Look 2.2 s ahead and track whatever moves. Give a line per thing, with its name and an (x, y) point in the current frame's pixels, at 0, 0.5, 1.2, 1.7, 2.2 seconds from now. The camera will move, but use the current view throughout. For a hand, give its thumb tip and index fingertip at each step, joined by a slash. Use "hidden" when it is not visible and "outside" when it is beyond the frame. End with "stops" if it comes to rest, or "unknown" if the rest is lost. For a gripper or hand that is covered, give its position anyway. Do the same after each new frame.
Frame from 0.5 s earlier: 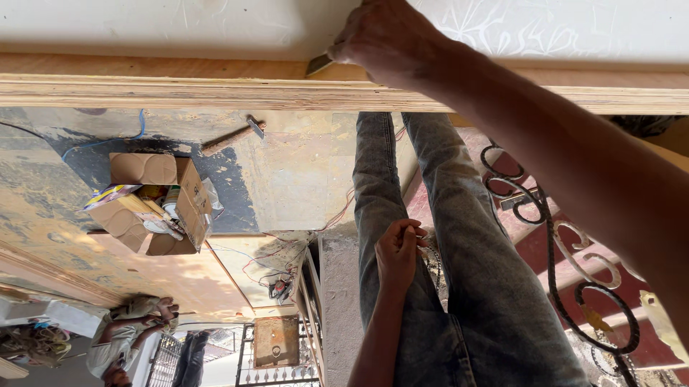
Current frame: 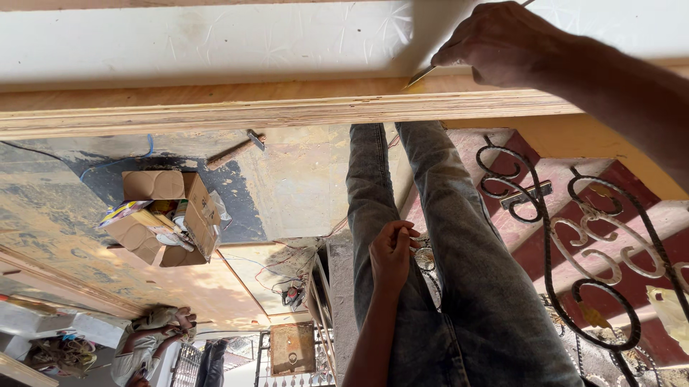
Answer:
flat metal scraper blade: (465, 46) (440, 53) (361, 52) (383, 59) (338, 58)
right hand: (468, 65)/(434, 61) (431, 70)/(408, 68) (347, 65)/(331, 64) (381, 70)/(354, 63) (322, 71)/(318, 65)

